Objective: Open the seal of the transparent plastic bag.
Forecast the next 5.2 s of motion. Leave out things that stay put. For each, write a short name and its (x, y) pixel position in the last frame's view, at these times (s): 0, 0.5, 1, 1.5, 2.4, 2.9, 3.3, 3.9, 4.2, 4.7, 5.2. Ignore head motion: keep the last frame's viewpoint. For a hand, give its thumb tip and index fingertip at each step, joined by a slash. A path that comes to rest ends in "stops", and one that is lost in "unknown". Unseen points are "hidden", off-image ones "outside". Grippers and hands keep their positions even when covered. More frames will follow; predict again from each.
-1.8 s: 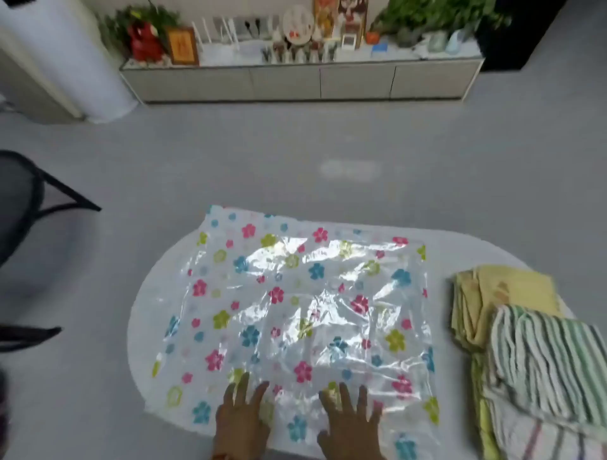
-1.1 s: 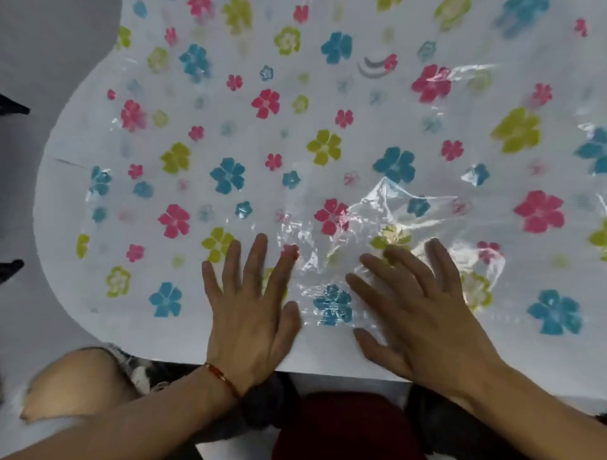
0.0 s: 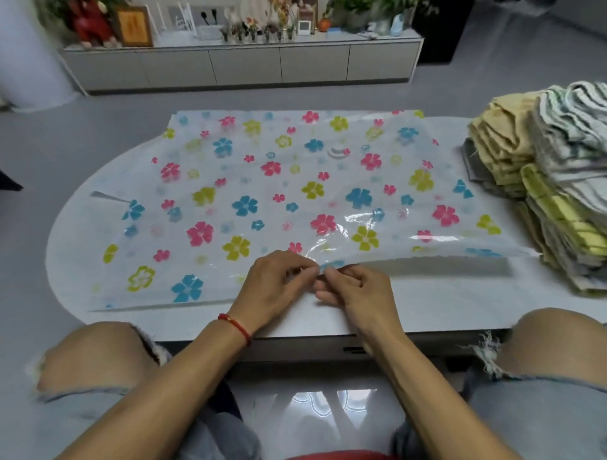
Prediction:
clear plastic bag with flower print: (294, 199) (296, 198) (301, 198) (300, 197) (291, 197) (283, 199) (279, 206) (297, 199) (304, 197) (323, 199) (318, 199)
left hand: (317, 268)/(319, 266) (319, 270)/(323, 265) (308, 263)/(302, 275) (305, 274)/(321, 253) (319, 292)/(313, 217) (317, 290)/(304, 212) (313, 281)/(279, 210) (270, 247)/(286, 252) (279, 269)/(296, 226) (255, 246)/(273, 225) (206, 207)/(222, 194)
right hand: (326, 266)/(321, 273) (328, 273)/(327, 278) (337, 277)/(327, 294) (335, 282)/(336, 301) (380, 279)/(384, 227) (414, 258)/(414, 208) (449, 288)/(444, 277) (300, 286)/(293, 272) (306, 292)/(299, 277) (256, 273)/(255, 265) (258, 310)/(258, 305)

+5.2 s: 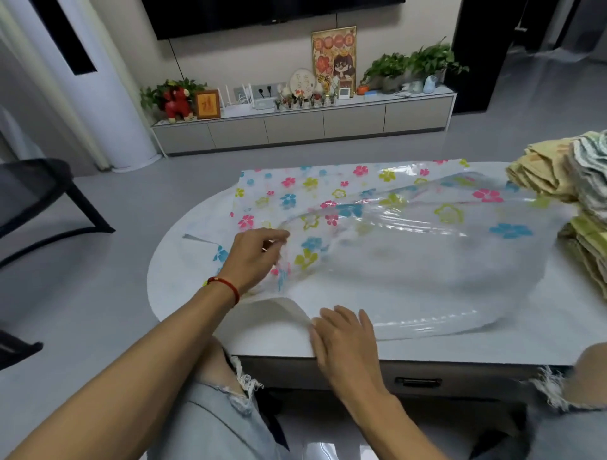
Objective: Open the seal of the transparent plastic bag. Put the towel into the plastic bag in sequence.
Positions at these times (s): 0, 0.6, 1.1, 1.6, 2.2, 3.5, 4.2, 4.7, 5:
clear plastic bag with flower print: (365, 237) (371, 240) (376, 236) (380, 237) (331, 242) (348, 235) (341, 236) (349, 225) (351, 226)
green and white striped towel: (593, 161) (593, 161) (593, 161) (593, 161) (593, 161) outside (412, 212) (397, 189) (395, 184)
left hand: (275, 243)/(286, 232) (276, 289)/(296, 270) (262, 261)/(292, 243) (250, 223)/(276, 202) (350, 256)/(374, 226) (393, 220)/(387, 167) (406, 196)/(400, 138) (394, 200)/(402, 140) (397, 205)/(400, 141)
right hand: (314, 334)/(313, 329) (291, 313)/(280, 296) (303, 333)/(294, 323) (327, 323)/(322, 312) (359, 294)/(363, 263) outside (415, 217)/(413, 204) (405, 193)/(419, 181) (408, 191)/(414, 180)

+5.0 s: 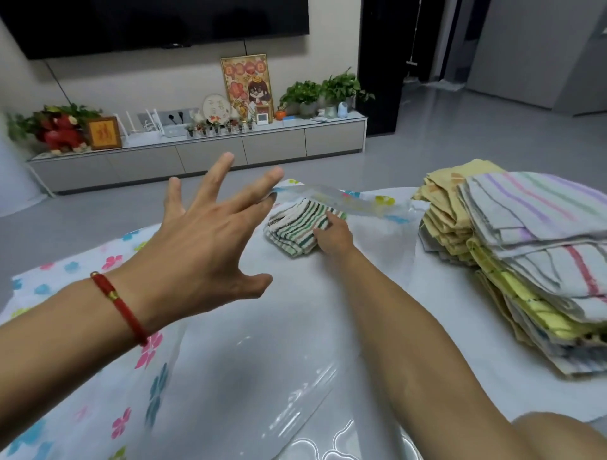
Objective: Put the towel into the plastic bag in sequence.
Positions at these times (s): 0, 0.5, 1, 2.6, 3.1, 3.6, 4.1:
clear plastic bag with flower print: (213, 322) (219, 325) (235, 303) (156, 340) (170, 342) (198, 329) (168, 348)
white towel with pastel stripes: (541, 209) (541, 209) (513, 204) (250, 257) (253, 263) stops
white towel with red and blue stripes: (560, 275) (560, 275) (560, 275) (560, 275) (560, 275) (555, 249) (546, 295)
left hand: (276, 281)/(275, 194) (303, 297)/(300, 224) (286, 337)/(284, 281) (235, 315)/(246, 221) (258, 308)/(264, 227) (281, 318)/(280, 242) (254, 421)/(254, 348)
right hand: (317, 231)/(323, 217) (476, 242)/(466, 248) (563, 204)/(551, 190) (244, 273)/(263, 259) (360, 322)/(342, 315) (606, 253)/(606, 235) (578, 274)/(530, 239)

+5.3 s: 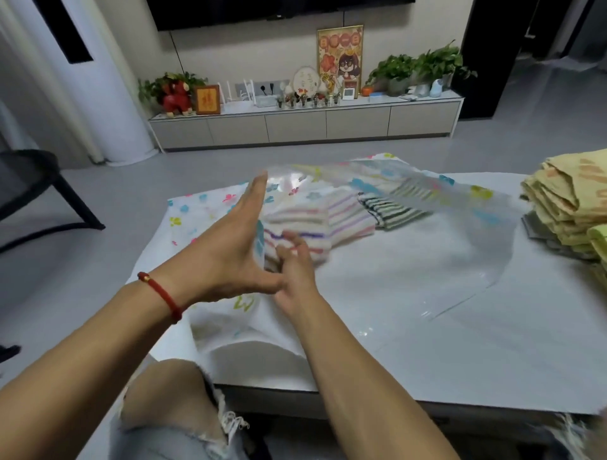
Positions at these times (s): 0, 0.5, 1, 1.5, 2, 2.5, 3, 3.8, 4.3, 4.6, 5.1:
clear plastic bag with flower print: (332, 247) (338, 240) (342, 247) (322, 261) (330, 258) (329, 259) (324, 256) (336, 251) (332, 250) (327, 250) (350, 246)
white towel with red and blue stripes: (296, 232) (287, 237) (277, 242) (278, 249) stops
yellow-green checked towel: (599, 242) (599, 242) (599, 242) (599, 242) outside outside (446, 278) (396, 197) (402, 191) (399, 202) (399, 202)
pale yellow towel with orange lettering: (574, 185) (574, 185) (574, 185) (574, 185) (574, 185) (574, 185) (574, 185) (574, 185) (574, 185) (574, 185) (600, 183)
left hand: (287, 280)/(262, 170) (293, 294)/(274, 183) (290, 301)/(277, 193) (361, 270)/(356, 221) (392, 287)/(395, 247) (395, 272)/(401, 219) (383, 215)/(390, 150) (387, 206)/(387, 162) (387, 195)/(383, 140) (399, 204)/(395, 153) (402, 206)/(398, 162)

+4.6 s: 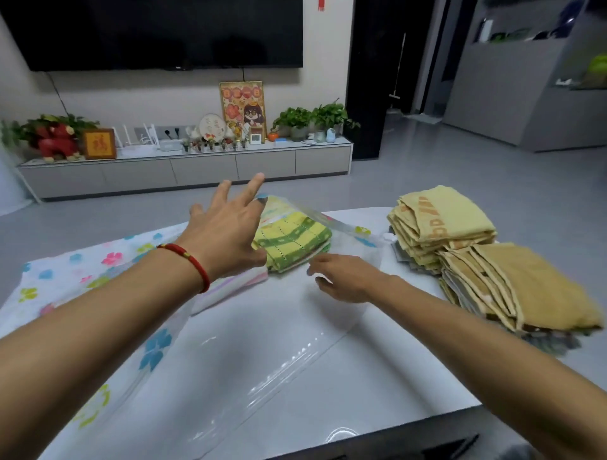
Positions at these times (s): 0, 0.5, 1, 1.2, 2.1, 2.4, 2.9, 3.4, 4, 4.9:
clear plastic bag with flower print: (199, 308) (226, 299) (233, 294) (214, 300) (190, 302) (192, 300) (184, 314) (206, 302) (211, 305) (199, 317)
pale yellow towel with orange lettering: (444, 214) (430, 213) (436, 222) (444, 228) (225, 241) (229, 256) (230, 263) stops
tan towel: (522, 285) (522, 285) (522, 285) (522, 285) (522, 285) (522, 285) (522, 285) (502, 281) (509, 286) (190, 369)
left hand: (266, 252)/(261, 205) (273, 253)/(267, 211) (264, 260)/(258, 219) (253, 264)/(254, 221) (190, 233)/(192, 190) (193, 240)/(195, 196) (217, 258)/(218, 211) (274, 272)/(271, 237) (272, 284)/(262, 245) (120, 395)/(131, 300)
right hand: (320, 278)/(312, 273) (449, 217)/(456, 210) (446, 215)/(438, 208) (450, 211)/(440, 202) (214, 254)/(216, 233) (217, 267)/(226, 251) (278, 311)/(268, 308) (538, 274)/(541, 268) (515, 279)/(530, 242) (229, 330)/(222, 306)

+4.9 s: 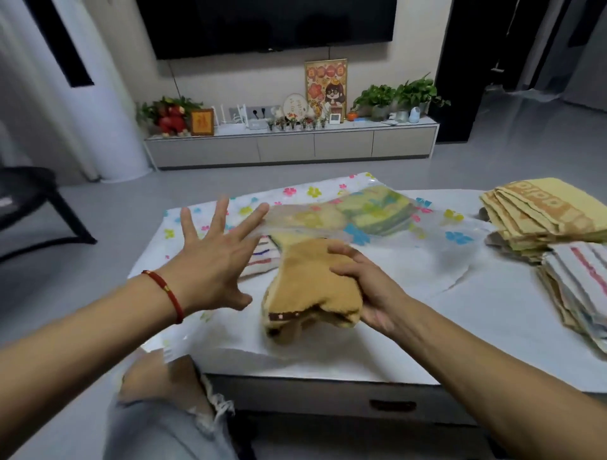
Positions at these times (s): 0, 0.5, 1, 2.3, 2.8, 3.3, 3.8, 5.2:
clear plastic bag with flower print: (308, 256) (315, 235) (316, 241) (317, 260) (305, 261) (303, 257) (304, 257) (324, 243)
tan towel: (311, 285) (250, 243) (256, 239) (257, 236) hidden hidden hidden hidden
white towel with red and blue stripes: (583, 275) (583, 275) (583, 275) outside (505, 294) (400, 242) (407, 229) (404, 223)
left hand: (252, 300)/(260, 235) (253, 268)/(260, 193) (255, 280)/(257, 217) (382, 257)/(378, 214) (386, 224)/(384, 179) (386, 221)/(383, 183) (386, 225)/(382, 185) (377, 229)/(394, 187)
right hand: (330, 271)/(325, 251) (237, 258)/(245, 239) (230, 262)/(234, 247) outside (491, 278)/(470, 258) (404, 254)/(414, 247) (416, 243)/(430, 233) (357, 239)/(364, 221)

